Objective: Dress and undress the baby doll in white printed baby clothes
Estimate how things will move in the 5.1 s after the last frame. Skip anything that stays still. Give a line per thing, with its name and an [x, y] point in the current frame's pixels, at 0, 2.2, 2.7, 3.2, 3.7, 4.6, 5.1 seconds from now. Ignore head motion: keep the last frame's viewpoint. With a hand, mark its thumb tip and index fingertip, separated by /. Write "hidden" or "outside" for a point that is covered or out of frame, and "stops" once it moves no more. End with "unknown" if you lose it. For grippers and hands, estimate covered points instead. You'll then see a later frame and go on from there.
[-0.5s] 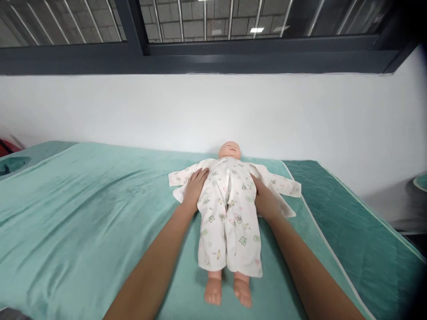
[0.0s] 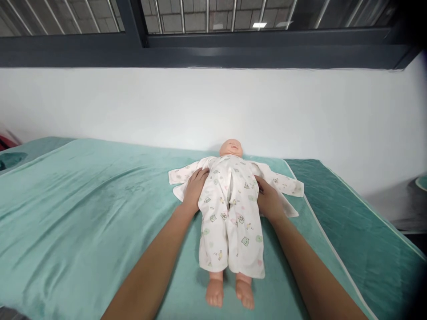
white printed baby pants: [231, 210] [242, 211] [240, 211] [238, 211] [235, 219] [235, 219] [234, 210]
left hand: [210, 184]/[212, 173] [221, 176]/[223, 174] unknown

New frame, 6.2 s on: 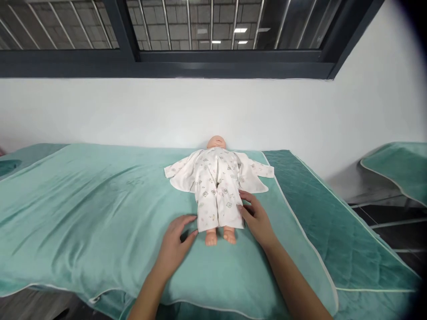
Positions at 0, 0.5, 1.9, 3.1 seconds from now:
left hand: [196, 230]/[197, 219] [195, 236]/[199, 235] [196, 239]/[198, 241] [222, 224]/[225, 228]
right hand: [241, 206]/[239, 196] [234, 217]/[232, 208] [221, 236]/[216, 237] [238, 222]/[236, 225]

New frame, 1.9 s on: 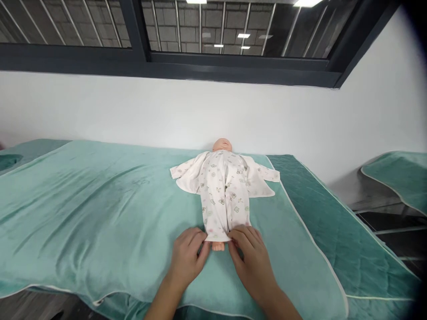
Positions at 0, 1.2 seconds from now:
white printed baby pants: [225, 193] [231, 186]
left hand: [206, 240]/[208, 242] [233, 226]/[236, 230]
right hand: [232, 238]/[227, 239] [251, 225]/[249, 227]

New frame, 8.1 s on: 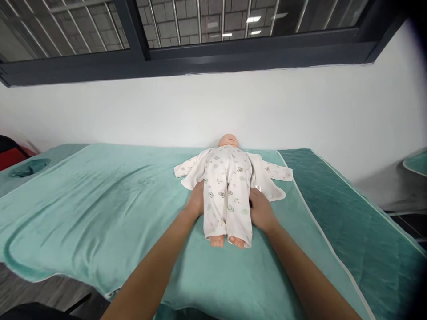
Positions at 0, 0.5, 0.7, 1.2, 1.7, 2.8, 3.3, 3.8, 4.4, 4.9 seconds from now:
white printed baby shirt: [264, 177] [264, 177] [264, 177] [261, 179] [257, 180] [242, 168] [232, 168] [245, 164] [224, 175] [226, 179]
left hand: [216, 191]/[217, 183] [210, 190]/[212, 190] [208, 188]/[208, 194] [206, 192]/[206, 199] [193, 188]/[197, 186] [188, 183]/[188, 179] [190, 179]/[189, 177] [193, 162]/[193, 167] [213, 148]/[215, 152] [222, 147]/[225, 149]
right hand: [246, 202]/[241, 201] [245, 201]/[239, 201] [244, 201]/[238, 200] [245, 202]/[237, 202] [273, 194]/[267, 191] [236, 187]/[236, 186] [235, 155]/[235, 151] [219, 161]/[220, 153] [235, 151]/[232, 148] [231, 154]/[229, 152]

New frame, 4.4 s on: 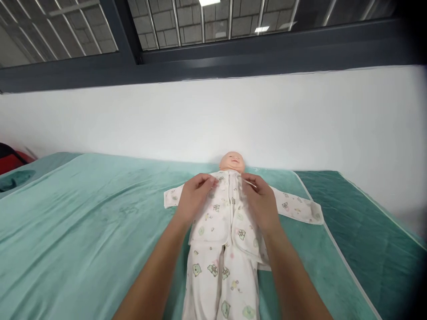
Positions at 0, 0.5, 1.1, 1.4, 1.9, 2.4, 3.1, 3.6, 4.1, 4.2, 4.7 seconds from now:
left hand: [214, 179]/[217, 183] [227, 172]/[231, 174] [233, 169]/[233, 172] [233, 172]/[234, 174] [233, 172]/[236, 173] [233, 177]/[234, 172] [230, 179]/[235, 173] [225, 176]/[235, 175] [224, 176]/[235, 176] [224, 176]/[235, 177] [232, 176]/[233, 180]
right hand: [244, 183]/[240, 177] [239, 184]/[235, 178] [240, 183]/[237, 174] [237, 185]/[235, 174] [236, 181]/[233, 174] [235, 176]/[233, 176] [239, 175]/[236, 175] [239, 172]/[235, 178] [239, 173]/[236, 181] [240, 173]/[237, 181] [238, 174]/[244, 189]

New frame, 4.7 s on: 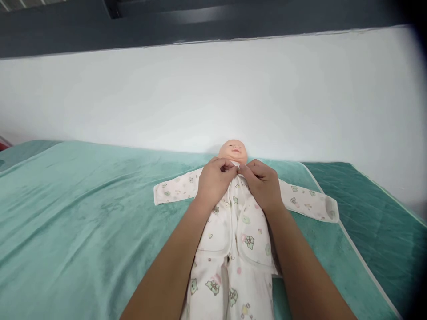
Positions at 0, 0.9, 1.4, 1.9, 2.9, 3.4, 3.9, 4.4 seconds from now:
left hand: [235, 168]/[236, 172] [233, 167]/[232, 169] [231, 166]/[232, 169] [227, 171]/[235, 165] [231, 186]/[231, 184] [229, 185]/[233, 187] [231, 182]/[234, 183] [232, 184]/[233, 189]
right hand: [243, 166]/[250, 183] [244, 165]/[246, 184] [243, 170]/[250, 189] [241, 185]/[232, 172] [244, 198]/[245, 192] [240, 181]/[243, 191] [239, 187]/[239, 185] [234, 194]/[234, 186]

